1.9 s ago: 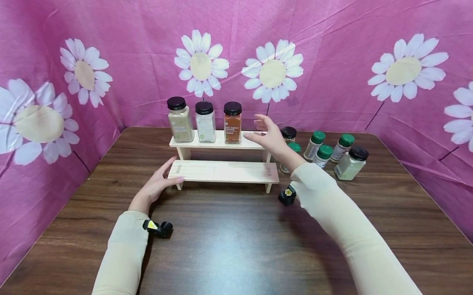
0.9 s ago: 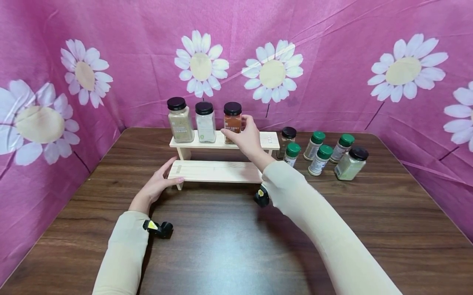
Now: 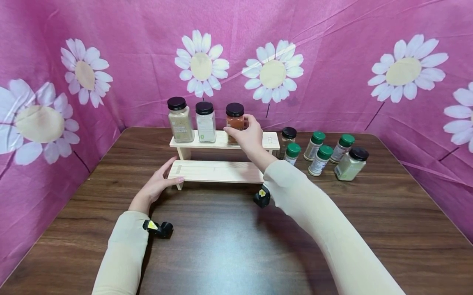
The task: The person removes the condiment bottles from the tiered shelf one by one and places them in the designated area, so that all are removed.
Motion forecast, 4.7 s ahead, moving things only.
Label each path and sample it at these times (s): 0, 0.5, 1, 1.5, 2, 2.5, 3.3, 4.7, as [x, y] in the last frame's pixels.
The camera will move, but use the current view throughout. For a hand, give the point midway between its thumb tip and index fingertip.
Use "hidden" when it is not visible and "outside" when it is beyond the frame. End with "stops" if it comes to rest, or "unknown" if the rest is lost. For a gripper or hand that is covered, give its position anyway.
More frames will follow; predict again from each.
red spice jar with black lid: [235, 124] [246, 121] [263, 119] [275, 123] [291, 133] [302, 147] [303, 165] [298, 177]
right hand: [236, 121] [247, 118] [265, 116] [278, 121] [294, 131] [308, 147] [308, 166] [301, 179]

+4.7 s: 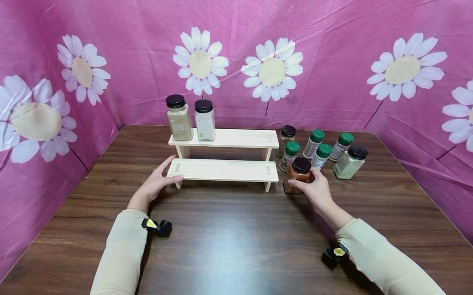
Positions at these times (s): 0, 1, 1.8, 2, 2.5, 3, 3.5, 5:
right hand: [301, 177] [304, 172] [308, 140] [304, 129] [283, 113] [255, 110] [232, 114] [205, 117]

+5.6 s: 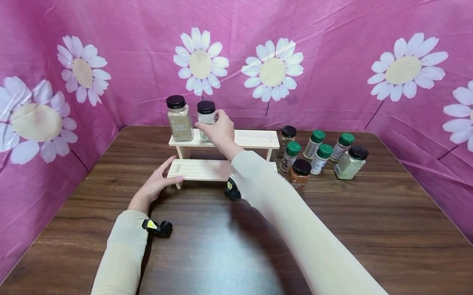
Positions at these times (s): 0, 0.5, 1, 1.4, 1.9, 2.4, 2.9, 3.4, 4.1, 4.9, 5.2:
white spice jar with black lid: [207, 121] [218, 121] [236, 117] [255, 116] [288, 118] [318, 126] [337, 138] [340, 155] [333, 171] [330, 179] [329, 179]
right hand: [206, 119] [218, 117] [236, 114] [255, 113] [290, 115] [321, 123] [341, 136] [347, 156] [338, 172] [335, 181] [336, 181]

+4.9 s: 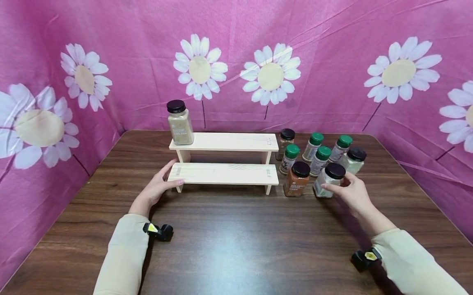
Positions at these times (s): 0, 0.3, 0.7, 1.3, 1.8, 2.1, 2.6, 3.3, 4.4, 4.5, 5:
right hand: [334, 182] [335, 182] [334, 180] [335, 180] [344, 168] [345, 154] [325, 130] [277, 117] [208, 123] [203, 123] [194, 118]

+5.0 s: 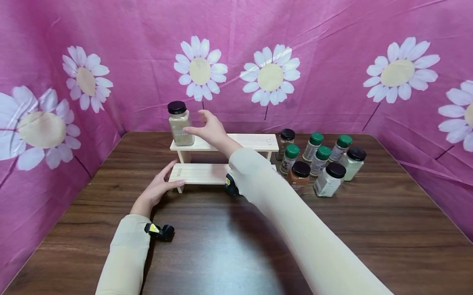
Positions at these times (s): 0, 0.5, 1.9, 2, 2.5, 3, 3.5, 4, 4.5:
large beige spice jar with black lid: [180, 124] [180, 124] [181, 124] [181, 124] [185, 124] [198, 123] [217, 113] [241, 109] [276, 109]
right hand: [195, 119] [189, 114] [182, 114] [183, 114] [188, 115] [201, 112] [222, 101] [247, 97] [284, 99]

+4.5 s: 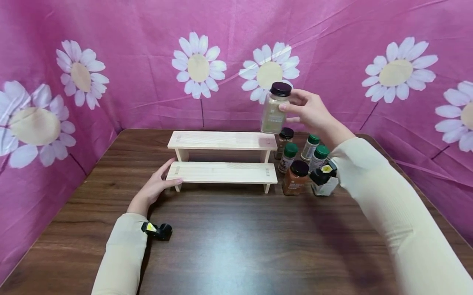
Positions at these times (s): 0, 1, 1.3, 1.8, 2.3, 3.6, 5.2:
large beige spice jar with black lid: [276, 108] [330, 114] [352, 118] [383, 134] [387, 154] [362, 180] [362, 181]
right hand: [284, 98] [346, 103] [372, 109] [407, 126] [411, 149] [385, 176] unknown

